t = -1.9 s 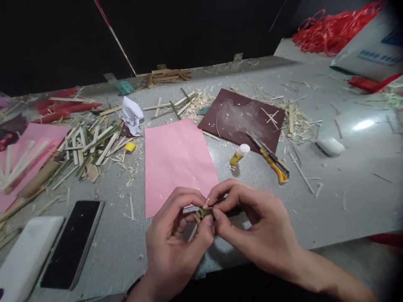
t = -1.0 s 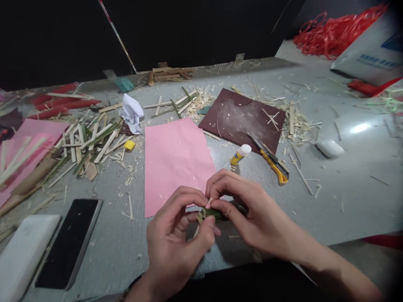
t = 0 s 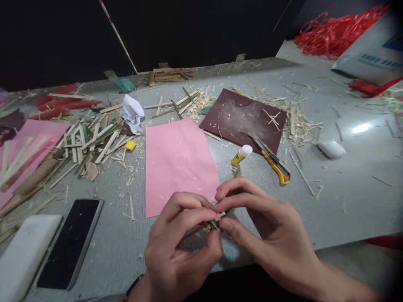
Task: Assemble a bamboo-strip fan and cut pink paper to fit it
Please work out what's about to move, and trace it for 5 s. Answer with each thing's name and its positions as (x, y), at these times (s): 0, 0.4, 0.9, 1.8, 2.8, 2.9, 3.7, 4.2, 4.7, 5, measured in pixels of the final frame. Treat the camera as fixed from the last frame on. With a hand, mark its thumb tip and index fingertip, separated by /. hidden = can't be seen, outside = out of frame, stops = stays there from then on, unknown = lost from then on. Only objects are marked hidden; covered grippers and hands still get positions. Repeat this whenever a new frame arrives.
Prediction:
bundle of green bamboo strips on a pivot stick: (217, 220) (223, 193) (227, 181) (226, 209) (225, 198) (222, 189) (210, 185) (220, 182) (214, 201) (212, 199)
left hand: (211, 225)/(221, 218) (210, 221)/(218, 217) (212, 223)/(224, 221) (214, 230)/(215, 211) (208, 221)/(216, 216) (208, 221)/(217, 217) (209, 223)/(218, 217) (207, 219)/(213, 212) (208, 219)/(212, 208) (206, 217)/(208, 208)
right hand: (219, 220)/(211, 215) (218, 219)/(218, 220) (219, 217)/(218, 216) (226, 225)/(219, 225) (217, 215)/(216, 217) (216, 213)/(215, 217) (216, 219)/(218, 225) (215, 220)/(217, 224) (213, 213)/(215, 218) (210, 211)/(214, 213)

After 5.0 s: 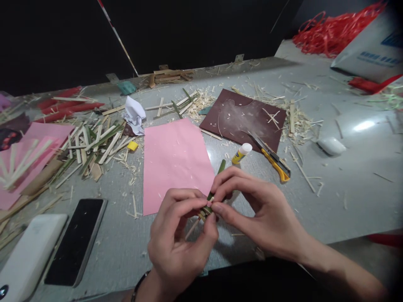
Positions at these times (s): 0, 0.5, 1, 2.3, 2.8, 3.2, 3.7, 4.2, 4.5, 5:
bundle of green bamboo strips on a pivot stick: (213, 195) (219, 197) (207, 183) (310, 241) (249, 280) (228, 265) (219, 251) (235, 278) (241, 274) (263, 204)
left hand: (207, 213)/(209, 203) (212, 213)/(220, 203) (180, 193)/(174, 186) (199, 238)/(208, 236) (184, 263)/(194, 261) (181, 262)/(194, 259) (187, 250)/(200, 242) (175, 250)/(186, 243) (182, 243)/(187, 240) (179, 218)/(200, 198)
right hand: (211, 206)/(215, 208) (213, 203)/(221, 202) (241, 185)/(235, 184) unknown

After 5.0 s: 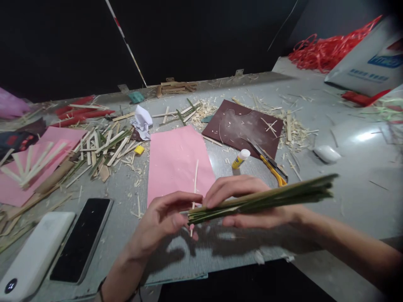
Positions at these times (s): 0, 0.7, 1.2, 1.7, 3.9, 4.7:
bundle of green bamboo strips on a pivot stick: (258, 201) (261, 193) (200, 142) (201, 154) (239, 179) (260, 172)
pink paper sheet: (179, 166) (179, 166) (179, 166) (179, 166) hidden (185, 185)
left hand: (183, 212)/(202, 197) (199, 222)/(212, 203) (206, 203)/(196, 165) (199, 195)/(202, 180) unknown
right hand: (225, 231)/(210, 210) (231, 240)/(220, 211) (181, 196)/(191, 197) (197, 177)/(196, 165) (240, 180)/(230, 173) (260, 171)/(251, 165)

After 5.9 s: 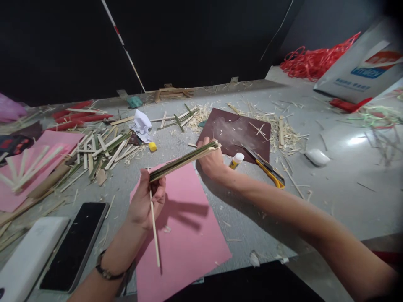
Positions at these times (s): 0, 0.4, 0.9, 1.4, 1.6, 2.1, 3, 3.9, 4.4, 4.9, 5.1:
bundle of green bamboo strips on a pivot stick: (183, 161) (169, 157) (155, 150) (149, 147) (168, 160) (215, 178) (219, 175) (228, 187) (228, 190) (227, 194) (227, 195)
short thin bamboo sliver: hidden hidden hidden (173, 216) (193, 186) stops
left hand: (148, 168)/(156, 172) (141, 166)/(150, 173) (123, 168)/(138, 173) (112, 168)/(133, 171) (117, 161)/(139, 174) (194, 197)/(192, 196) (190, 193)/(195, 185) (185, 193)/(184, 198) (186, 198)/(186, 202) (183, 205)/(184, 207) (182, 207)/(182, 209)
right hand: (205, 150)/(202, 149) (203, 148)/(201, 147) (198, 146)/(195, 145) (181, 204)/(184, 207) (187, 211)/(184, 201) (207, 183)/(203, 181) (214, 176)/(208, 172) (210, 201)/(210, 188) (214, 203)/(212, 192) (213, 209)/(209, 196) (212, 211)/(208, 197)

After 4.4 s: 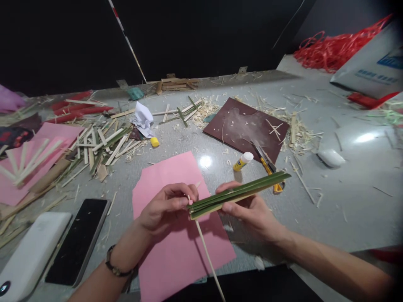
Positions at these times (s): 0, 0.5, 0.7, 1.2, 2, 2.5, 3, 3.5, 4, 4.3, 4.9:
bundle of green bamboo strips on a pivot stick: (237, 194) (235, 199) (236, 200) (236, 201) (239, 205) (242, 205) (244, 205) (260, 203) (265, 185) (265, 186) (254, 196)
left hand: (191, 201)/(191, 205) (188, 210)/(188, 211) (187, 212)/(187, 213) (181, 213)/(189, 220) (182, 221)/(194, 232) (188, 220)/(199, 232) (191, 221)/(192, 216) (197, 209)/(201, 198) (206, 187)/(213, 195) (205, 184)/(210, 197) (194, 181)/(193, 204)
right hand: (221, 208)/(218, 195) (219, 214)/(215, 199) (219, 216)/(215, 200) (220, 218)/(215, 201) (223, 224)/(219, 205) (225, 223)/(221, 206) (223, 224)/(221, 206) (233, 218)/(234, 203) (236, 190)/(235, 185) (232, 197)/(234, 177) (245, 201)/(236, 191)

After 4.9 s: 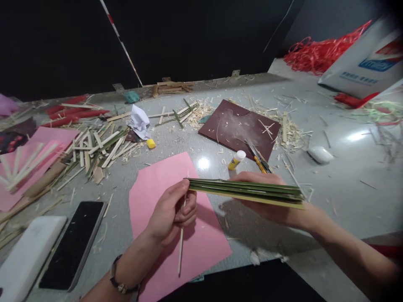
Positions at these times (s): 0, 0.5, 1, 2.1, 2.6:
bundle of green bamboo strips on a pivot stick: (246, 191) (239, 202) (226, 200) (224, 197) (214, 199)
yellow utility knife: (259, 159) (259, 159) (261, 162) (227, 183) (227, 191)
left hand: (189, 179)/(189, 201) (195, 184)/(191, 202) (199, 186)/(198, 194) (199, 185)/(196, 189) (186, 189)/(185, 189)
right hand: (238, 197)/(229, 188) (248, 164)/(248, 157) (258, 168)/(268, 167) (224, 185)/(233, 183) (225, 188)/(231, 186)

